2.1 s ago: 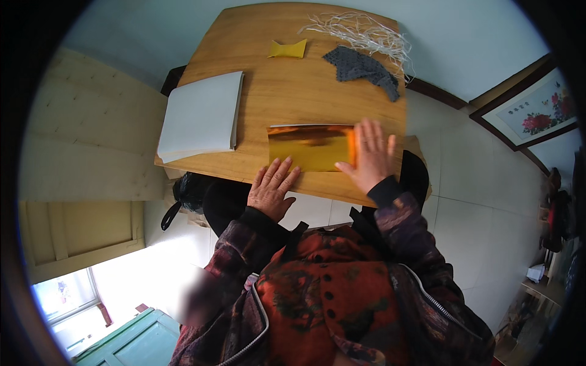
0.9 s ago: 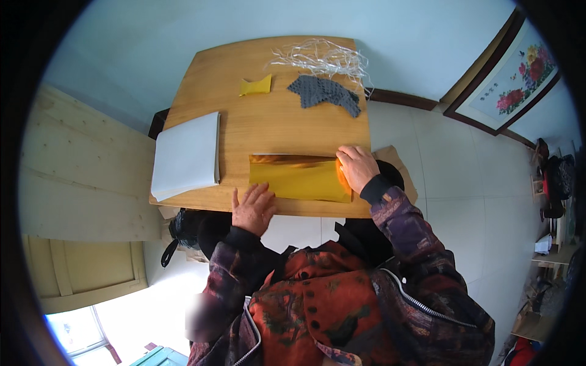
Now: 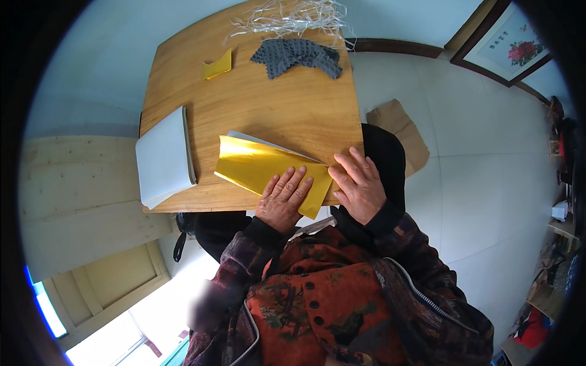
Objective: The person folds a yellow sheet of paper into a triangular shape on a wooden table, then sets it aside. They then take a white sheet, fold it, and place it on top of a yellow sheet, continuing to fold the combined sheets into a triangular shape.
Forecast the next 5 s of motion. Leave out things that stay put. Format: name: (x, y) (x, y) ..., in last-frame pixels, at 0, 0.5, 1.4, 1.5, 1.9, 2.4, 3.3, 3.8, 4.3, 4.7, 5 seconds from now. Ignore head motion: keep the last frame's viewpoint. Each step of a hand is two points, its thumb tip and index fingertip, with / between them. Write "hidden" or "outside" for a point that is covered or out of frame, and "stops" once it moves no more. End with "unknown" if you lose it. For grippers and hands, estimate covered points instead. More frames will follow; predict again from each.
left hand: (299, 201)/(311, 178) (300, 201)/(305, 189) (287, 179)/(282, 181) (288, 179)/(282, 181) (285, 176)/(280, 180) stops
right hand: (338, 193)/(333, 172) (341, 187)/(335, 174) (335, 177)/(340, 176) stops

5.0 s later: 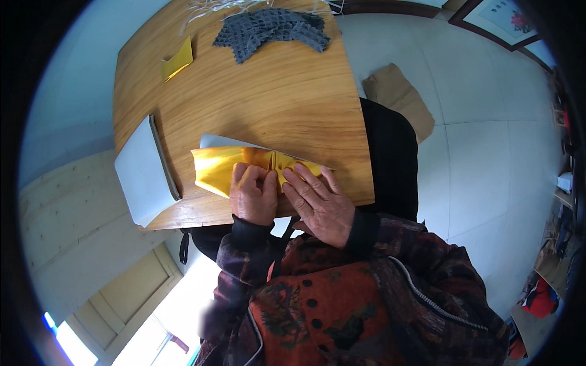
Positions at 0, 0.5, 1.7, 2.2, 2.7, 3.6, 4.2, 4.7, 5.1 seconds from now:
left hand: (273, 174)/(266, 180) (274, 173)/(268, 179) (282, 203)/(272, 185) (269, 200)/(265, 192) (274, 192)/(270, 191) (267, 191)/(262, 192) (297, 210)/(276, 183) (284, 204)/(280, 181) (285, 201)/(281, 179)
right hand: (296, 224)/(286, 185) (300, 221)/(289, 184) (314, 207)/(278, 187) (316, 208)/(281, 187) (317, 210)/(283, 186) (311, 212)/(279, 190) (308, 212)/(279, 187) (346, 200)/(340, 154) (327, 202)/(324, 156)

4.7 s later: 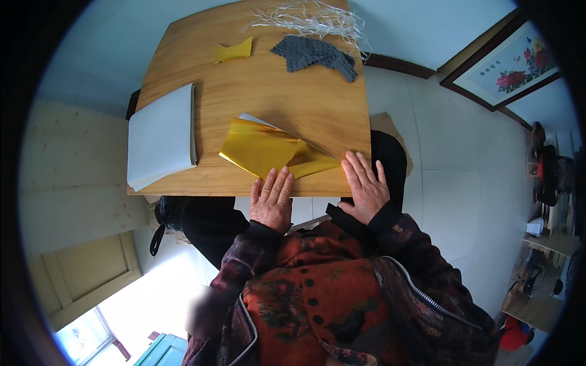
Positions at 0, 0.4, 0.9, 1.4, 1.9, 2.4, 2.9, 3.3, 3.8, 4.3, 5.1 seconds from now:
gold foil paper sheet: (275, 152) (273, 149) (273, 148) (271, 148) (271, 150) (274, 148) (279, 159) (275, 178) (304, 148) (309, 149) (311, 150)
left hand: (286, 199)/(291, 174) (288, 196)/(292, 174) (287, 198)/(293, 175) (270, 196)/(272, 179) (272, 196)/(279, 180) (274, 186)/(276, 173) (283, 154)/(274, 138) (279, 149)/(286, 129) (272, 156)/(272, 139) (288, 155)/(273, 140) (293, 162)/(293, 138)
right hand: (341, 203)/(346, 160) (329, 198)/(338, 154) (308, 210)/(305, 166) (305, 213)/(290, 177) (306, 213)/(284, 178) (302, 204)/(281, 175) (319, 216)/(315, 192) (291, 223)/(281, 202) (339, 137)/(338, 134) (341, 177)/(334, 164) (350, 188)/(338, 174)

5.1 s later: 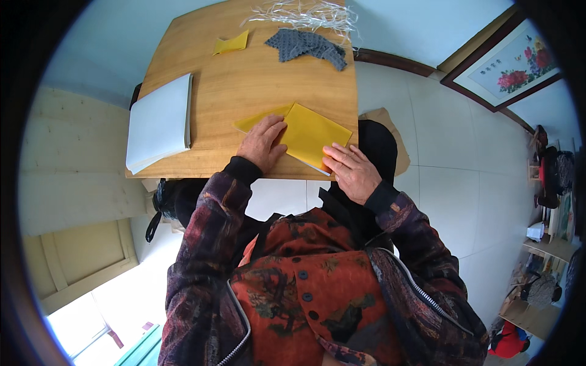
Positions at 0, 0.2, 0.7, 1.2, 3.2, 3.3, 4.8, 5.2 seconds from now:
gold foil paper sheet: (300, 136) (299, 135) (298, 136) (296, 140) (285, 136) stops
left hand: (283, 148)/(284, 125) (286, 160)/(286, 125) (286, 173)/(290, 135) (296, 152)/(291, 118) (289, 148)/(281, 152) stops
right hand: (339, 175)/(326, 160) (343, 165)/(332, 150) (340, 172)/(330, 157) (330, 173)/(325, 155) (304, 193)/(306, 158) (304, 193)/(306, 158) (306, 188)/(306, 157) (307, 186)/(306, 157)

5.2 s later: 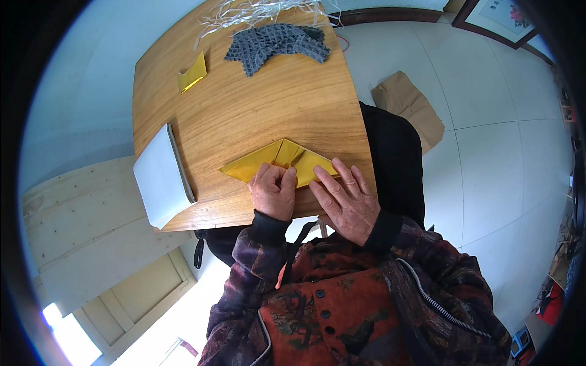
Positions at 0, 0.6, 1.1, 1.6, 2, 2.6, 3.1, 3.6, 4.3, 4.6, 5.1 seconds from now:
left hand: (293, 170)/(288, 182) (295, 170)/(288, 183) (296, 169)/(289, 182) (298, 172)/(289, 181) (300, 188)/(297, 182) (302, 182)/(298, 179) (301, 179)/(299, 176) (300, 178)/(297, 178) (298, 178)/(293, 181) (292, 178)/(293, 180) (327, 214)/(322, 188)
right hand: (325, 212)/(313, 184) (327, 208)/(314, 183) (323, 211)/(314, 180) (324, 214)/(316, 176) (332, 196)/(332, 159) (327, 165)/(333, 163) (327, 162)/(332, 162) (325, 164)/(329, 161) (321, 165)/(322, 153) (334, 179)/(328, 160) (343, 193)/(338, 193)

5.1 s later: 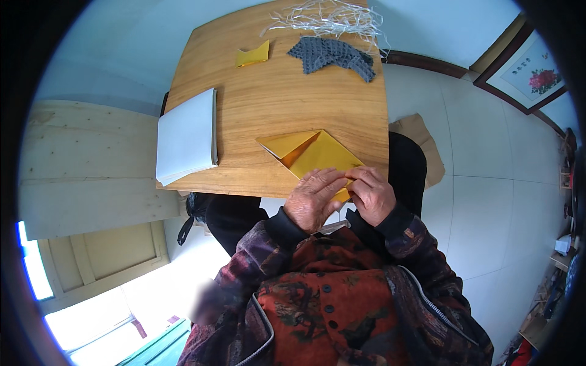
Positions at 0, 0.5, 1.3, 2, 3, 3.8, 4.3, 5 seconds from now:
left hand: (341, 204)/(342, 179) (325, 195)/(319, 155) (328, 207)/(336, 187) (330, 193)/(328, 188) (330, 184)/(326, 183) stops
right hand: (356, 191)/(353, 189) (354, 192)/(352, 191) (352, 189)/(354, 187) (350, 188)/(355, 186) (346, 188)/(353, 182) (346, 188)/(351, 182) (345, 187)/(350, 180) (340, 185)/(345, 180)

